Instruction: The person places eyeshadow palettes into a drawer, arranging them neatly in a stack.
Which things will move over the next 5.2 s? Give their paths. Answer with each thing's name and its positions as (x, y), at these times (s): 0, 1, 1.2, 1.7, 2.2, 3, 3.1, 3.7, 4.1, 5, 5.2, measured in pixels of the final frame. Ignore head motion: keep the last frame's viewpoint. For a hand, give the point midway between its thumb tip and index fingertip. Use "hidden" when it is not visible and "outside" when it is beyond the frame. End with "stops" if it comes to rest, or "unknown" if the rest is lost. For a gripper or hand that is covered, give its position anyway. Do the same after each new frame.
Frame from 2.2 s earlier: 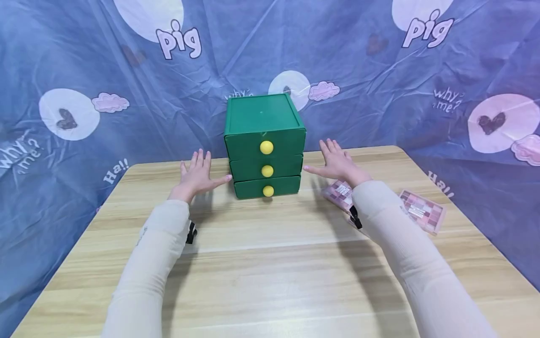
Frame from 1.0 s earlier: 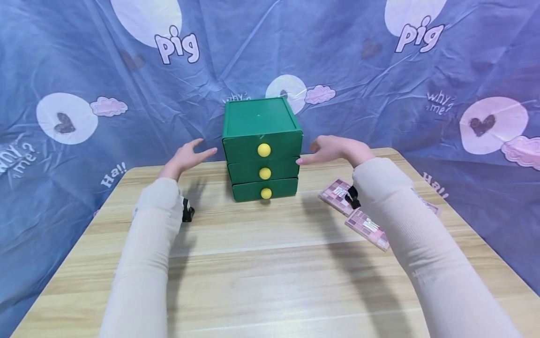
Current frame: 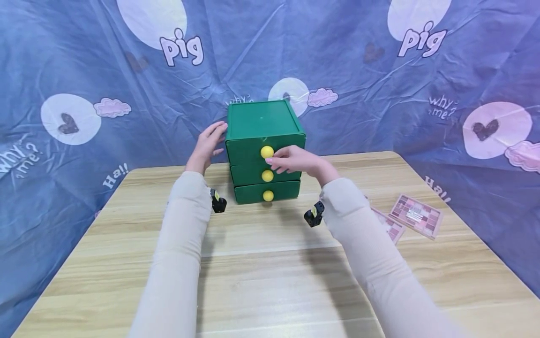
green drawer with yellow knob: (266, 149) (266, 148) (265, 149) (265, 152) (266, 157) (267, 163) (268, 165) (268, 167) (268, 170) (268, 176) (270, 176)
right hand: (273, 160) (267, 153) (267, 153) (268, 158) (269, 166) (271, 177) (272, 179) (272, 186) (271, 191) (272, 203) (272, 205)

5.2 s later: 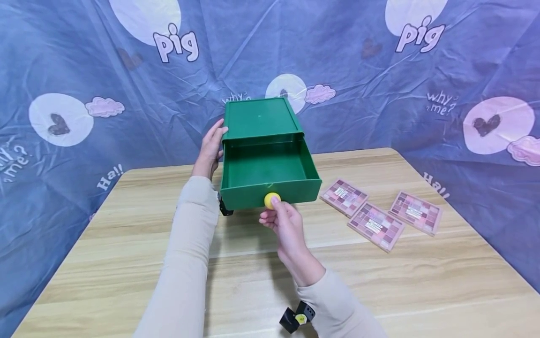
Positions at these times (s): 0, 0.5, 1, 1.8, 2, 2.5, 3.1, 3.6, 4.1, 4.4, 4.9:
right hand: (274, 204) (275, 205) (278, 207) (307, 219) (327, 214) (364, 218) (383, 229) (388, 231) (387, 234) (387, 234) (389, 230)

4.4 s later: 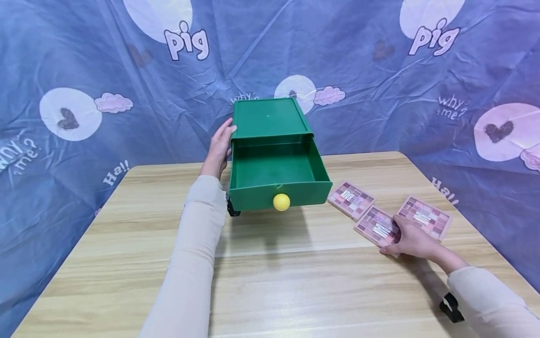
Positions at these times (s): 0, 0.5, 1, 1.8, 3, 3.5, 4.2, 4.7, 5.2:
pink eyeshadow palette: (380, 229) (380, 229) (381, 219) (377, 188) (362, 150) (341, 143) (308, 149) (289, 156) (281, 163)
right hand: (393, 239) (395, 235) (394, 226) (389, 195) (381, 149) (357, 140) (321, 146) (302, 154) (292, 162)

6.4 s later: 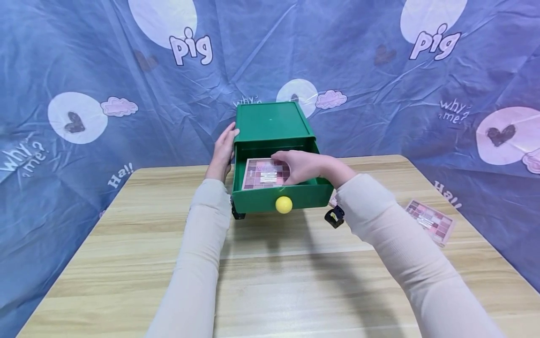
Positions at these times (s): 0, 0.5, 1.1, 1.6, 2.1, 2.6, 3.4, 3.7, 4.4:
right hand: (278, 174) (276, 176) (276, 179) (270, 184) (267, 187) (268, 185) (277, 158) (292, 144) (338, 146)

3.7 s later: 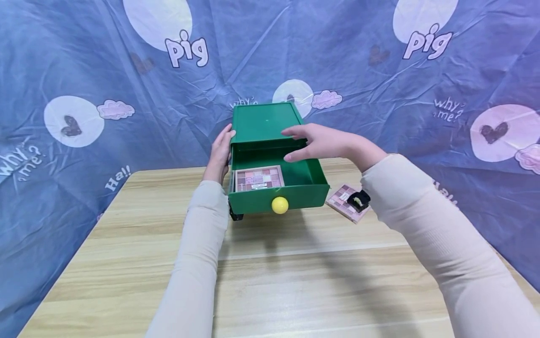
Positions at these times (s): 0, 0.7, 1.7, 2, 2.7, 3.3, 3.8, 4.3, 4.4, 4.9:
right hand: (288, 145) (333, 146) (355, 188) (356, 194) (356, 201) (360, 207) (361, 209) (362, 207) (361, 206) (361, 201)

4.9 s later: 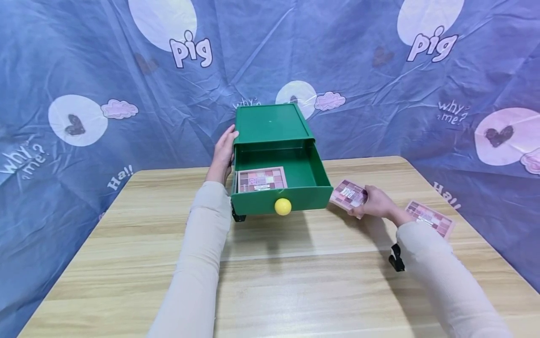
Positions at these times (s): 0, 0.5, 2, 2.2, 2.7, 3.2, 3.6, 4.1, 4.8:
pink eyeshadow palette: (349, 196) (351, 184) (354, 160) (355, 158) (352, 152) (347, 147) (347, 141) (336, 139) (313, 146)
right hand: (364, 203) (365, 194) (371, 165) (372, 166) (369, 159) (364, 153) (366, 142) (353, 139) (332, 145)

